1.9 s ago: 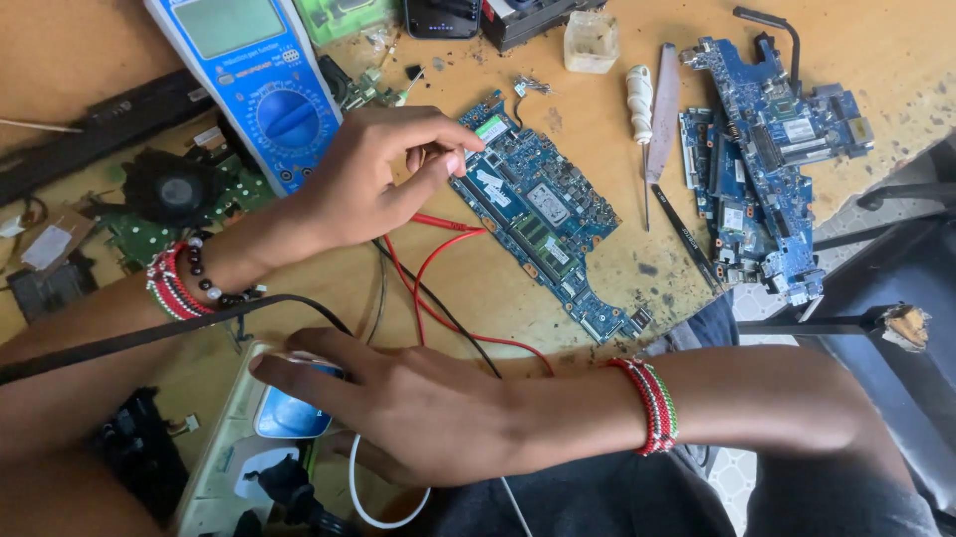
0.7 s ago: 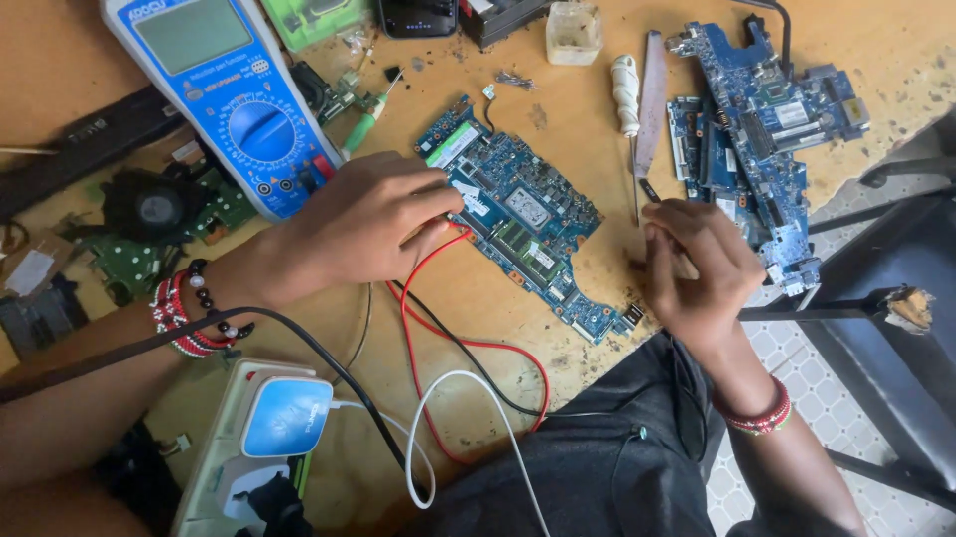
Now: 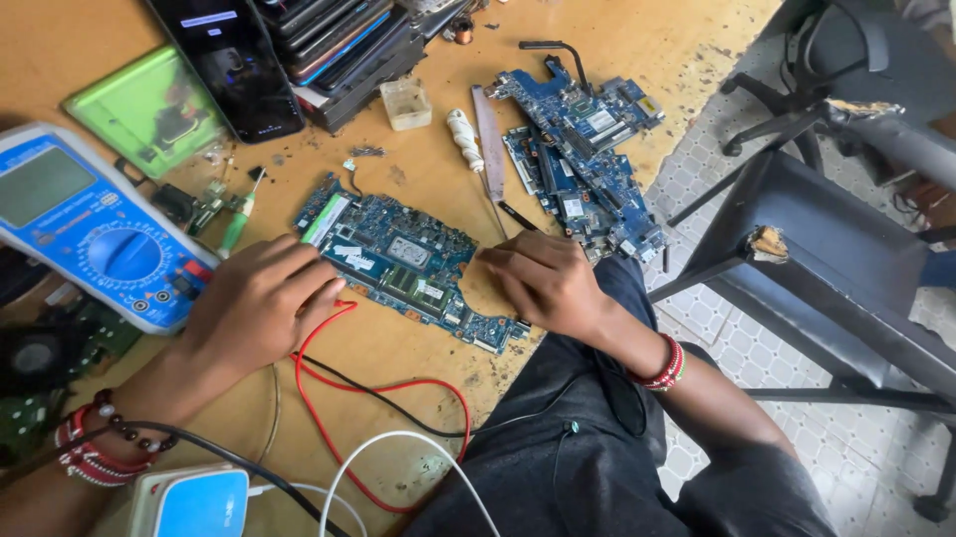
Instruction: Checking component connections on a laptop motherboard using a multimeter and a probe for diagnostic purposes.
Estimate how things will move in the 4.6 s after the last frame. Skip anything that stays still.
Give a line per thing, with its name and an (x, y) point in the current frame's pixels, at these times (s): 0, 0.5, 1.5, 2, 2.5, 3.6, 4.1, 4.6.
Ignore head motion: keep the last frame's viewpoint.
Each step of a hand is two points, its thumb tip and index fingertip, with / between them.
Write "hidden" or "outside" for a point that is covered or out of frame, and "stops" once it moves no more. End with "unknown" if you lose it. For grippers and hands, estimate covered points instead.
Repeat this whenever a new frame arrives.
black tweezers: (523, 222) (523, 222) (523, 222) (523, 222) (523, 222) (544, 206) (534, 253) (537, 276)
left hand: (347, 278)/(332, 280) (333, 265)/(330, 262) (333, 261)/(329, 243) (337, 263)/(331, 246) (335, 270)/(330, 247) (334, 265)/(331, 239) (355, 289)/(365, 262) (361, 304)/(374, 279)
right hand: (496, 262)/(487, 261) (458, 325)/(453, 325) (631, 466)/(630, 479) (683, 505)/(676, 522) unknown

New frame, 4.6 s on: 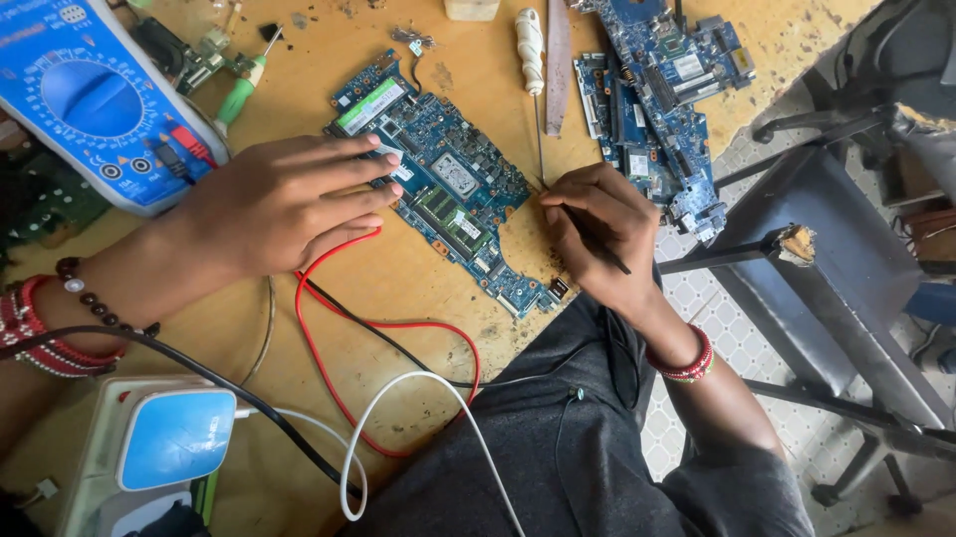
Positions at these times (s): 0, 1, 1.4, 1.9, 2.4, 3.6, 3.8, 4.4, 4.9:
left hand: (372, 222)/(393, 196) (379, 226)/(390, 199) (379, 224)/(389, 199) (378, 225)/(387, 200) (377, 223)/(387, 201) (396, 280)/(442, 252) (397, 281)/(443, 251) stops

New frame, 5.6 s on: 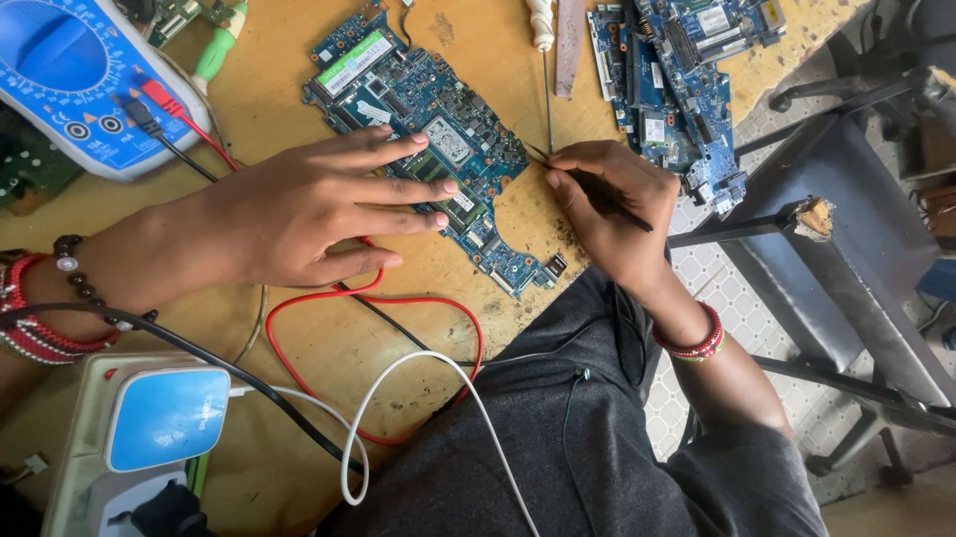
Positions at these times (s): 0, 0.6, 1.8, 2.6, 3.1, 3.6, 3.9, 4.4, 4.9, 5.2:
black tweezers: (592, 186) (585, 182) (595, 188) (570, 213) (582, 212) stops
blue laptop motherboard with green label: (439, 146) (428, 140) (427, 150) (420, 162) stops
left hand: (397, 259)/(441, 219) (398, 257)/(440, 220) (395, 256)/(431, 227) (396, 244)/(422, 227) stops
right hand: (548, 171)/(553, 166) (550, 170)/(553, 166) (551, 170)/(551, 160) (520, 192)/(528, 189) (525, 193)/(530, 181) (539, 188)/(536, 179) stops

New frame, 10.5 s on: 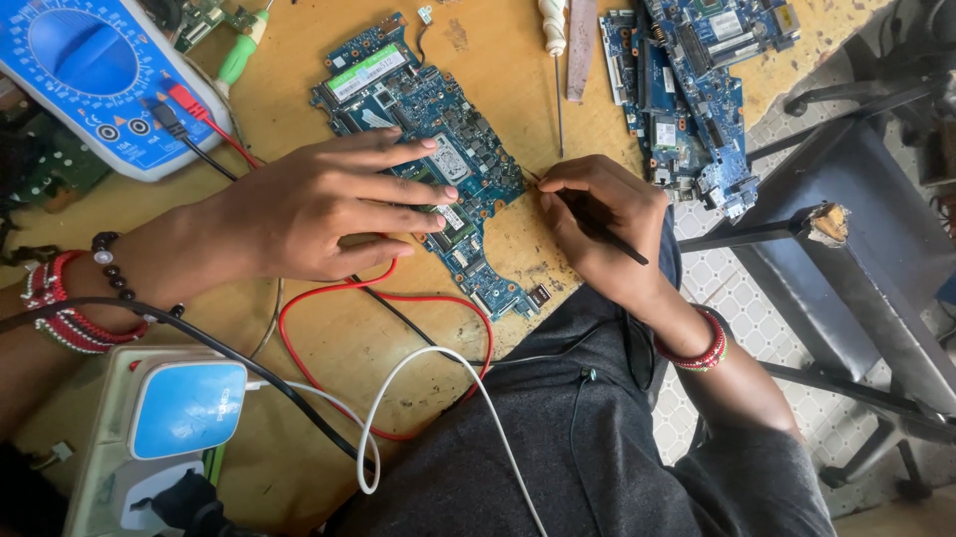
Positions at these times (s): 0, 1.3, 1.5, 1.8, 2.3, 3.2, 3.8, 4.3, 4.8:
black tweezers: (587, 218) (586, 219) (586, 220) (587, 220) (586, 220) (586, 219) (587, 218) (585, 219) (649, 186)
right hand: (546, 190)/(541, 192) (545, 190)/(541, 195) (545, 189)/(542, 193) (546, 190)/(541, 194) (547, 189)/(541, 194) (544, 190)/(541, 194) (545, 190)/(541, 192) (546, 190)/(541, 193) (629, 147)/(632, 157)

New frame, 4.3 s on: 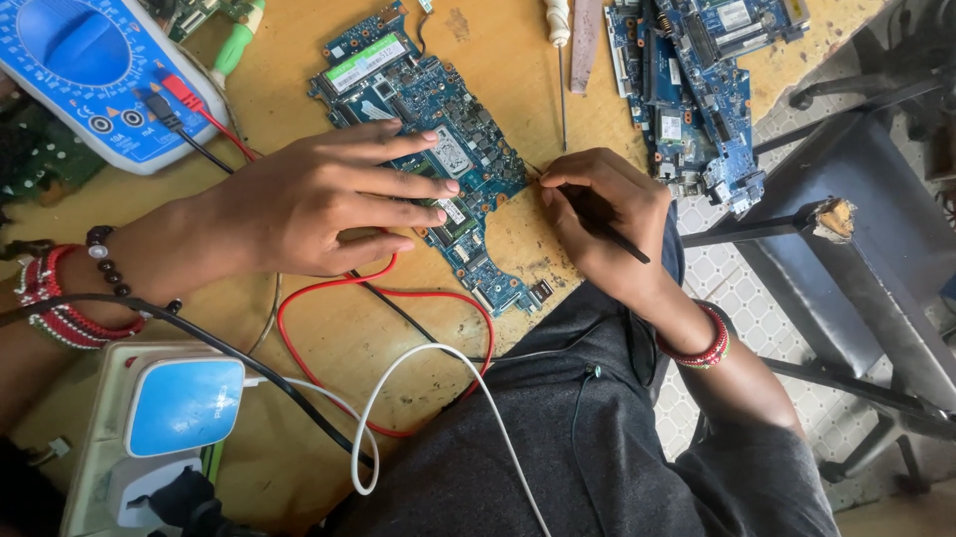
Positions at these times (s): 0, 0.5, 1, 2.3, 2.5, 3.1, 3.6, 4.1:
black tweezers: (589, 213) (655, 179) (658, 156) (602, 170) (594, 169) (596, 176) (589, 178) (596, 173)
left hand: (410, 239)/(439, 219) (410, 237)/(436, 221) (412, 234)/(423, 217) stops
right hand: (549, 183)/(544, 186) (635, 139)/(638, 150) (629, 138)/(638, 134) (546, 187)/(556, 165) (536, 183)/(534, 168) stops

